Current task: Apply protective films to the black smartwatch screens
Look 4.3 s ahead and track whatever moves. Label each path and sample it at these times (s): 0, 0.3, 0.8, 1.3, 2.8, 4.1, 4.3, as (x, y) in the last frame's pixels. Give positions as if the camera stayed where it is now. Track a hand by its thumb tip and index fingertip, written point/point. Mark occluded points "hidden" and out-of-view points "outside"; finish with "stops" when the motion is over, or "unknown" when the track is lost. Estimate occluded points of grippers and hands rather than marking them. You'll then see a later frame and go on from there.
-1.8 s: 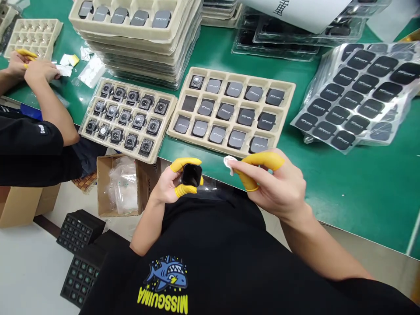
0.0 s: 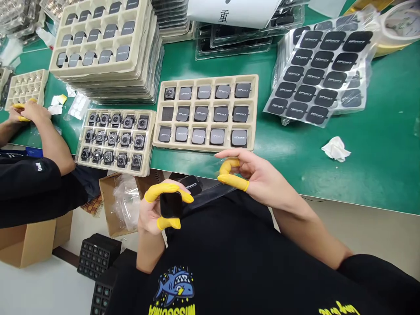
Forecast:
black smartwatch: (171, 204) (179, 198) (184, 202) (173, 208) (184, 207) (197, 209) (178, 211)
black protective film with logo: (190, 185) (190, 185) (196, 182) (197, 187) (193, 185) (201, 183) (200, 181)
clear plastic backing sheet: (207, 192) (207, 192) (205, 198) (210, 201) (209, 205) (219, 205) (215, 200)
left hand: (179, 229)/(175, 192) (191, 223)/(184, 186) (193, 227)/(186, 187) (176, 231)/(182, 194) (195, 235)/(190, 194) (207, 238)/(206, 195) (178, 238)/(189, 198)
right hand: (217, 175)/(214, 159) (220, 177)/(232, 150) (201, 188)/(196, 173) (202, 189)/(197, 174) (198, 187)/(197, 178) (202, 178)/(204, 181) (202, 172)/(207, 175)

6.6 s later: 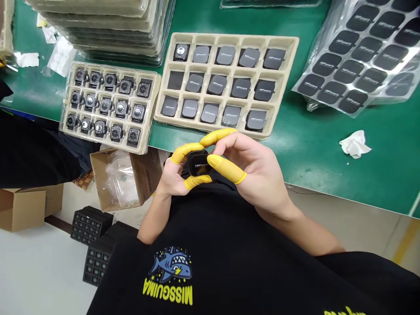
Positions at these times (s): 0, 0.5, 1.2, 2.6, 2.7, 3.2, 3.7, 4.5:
black smartwatch: (198, 164) (196, 163) (196, 164) (196, 164) (196, 164) (194, 163) (196, 163) (176, 74)
black protective film with logo: (200, 163) (198, 163) (199, 164) (197, 163) (197, 163) (194, 162) (196, 161) (176, 74)
left hand: (206, 187)/(198, 149) (205, 186)/(197, 148) (206, 185)/(197, 149) (205, 186)/(198, 149) (206, 185)/(198, 149) (203, 187)/(197, 148) (201, 182)/(201, 148) (146, 180)/(140, 164)
right hand: (206, 158)/(214, 161) (205, 158)/(212, 162) (205, 157)/(212, 163) (205, 160)/(209, 162) (204, 160)/(209, 162) (208, 155)/(214, 143) (182, 170)/(201, 168) (175, 62)/(177, 76)

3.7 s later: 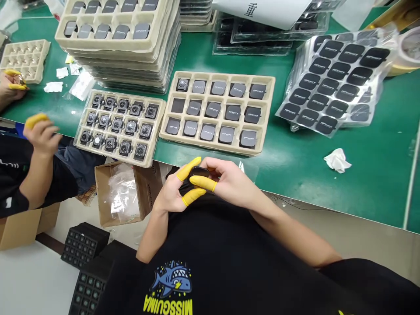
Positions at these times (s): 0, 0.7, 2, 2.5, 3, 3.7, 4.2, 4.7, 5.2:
black smartwatch: (198, 175) (179, 101) (176, 101) stops
black smartwatch: (182, 85) (182, 85) (182, 85) (182, 85) (182, 85) (201, 99) (219, 113) (224, 166) (218, 169)
black protective film with logo: (198, 173) (179, 101) (176, 101) stops
left hand: (203, 193)/(202, 162) (151, 191)/(145, 177) unknown
right hand: (187, 181)/(204, 180) (179, 92)/(181, 102) (298, 140)/(296, 136) (299, 112)/(294, 104) (316, 113)/(305, 113) (313, 163)/(328, 143) (268, 152)/(270, 136) (235, 166)/(231, 161) outside

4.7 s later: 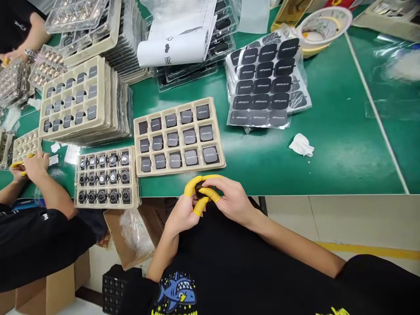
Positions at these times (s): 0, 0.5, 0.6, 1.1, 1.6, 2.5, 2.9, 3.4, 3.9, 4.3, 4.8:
black smartwatch: (200, 189) (202, 189) (206, 191) (199, 192) (212, 192) (206, 200) (202, 198) (199, 195) (200, 192) (200, 196) (203, 195)
white wiping cloth: (301, 145) (301, 145) (301, 145) (301, 145) (235, 191) (207, 210) (201, 191) (209, 204) (206, 183) (207, 192) (201, 206)
left hand: (209, 201)/(207, 184) (207, 196)/(197, 182) (210, 197)/(201, 183) (204, 198)/(195, 184) (216, 206)/(212, 182) (207, 219)/(209, 190) (207, 213)/(205, 186) (204, 217)/(199, 184) (202, 209)/(197, 182) (203, 215)/(198, 183) (207, 214)/(205, 188)
right hand: (208, 188)/(201, 187) (405, 66)/(414, 69) outside (344, 107)/(343, 104) (244, 189)/(230, 187) (217, 212)/(206, 211) (212, 199)/(209, 197) (221, 209)/(209, 207) (217, 188)/(204, 187) (221, 192)/(204, 192) (211, 210)/(202, 209)

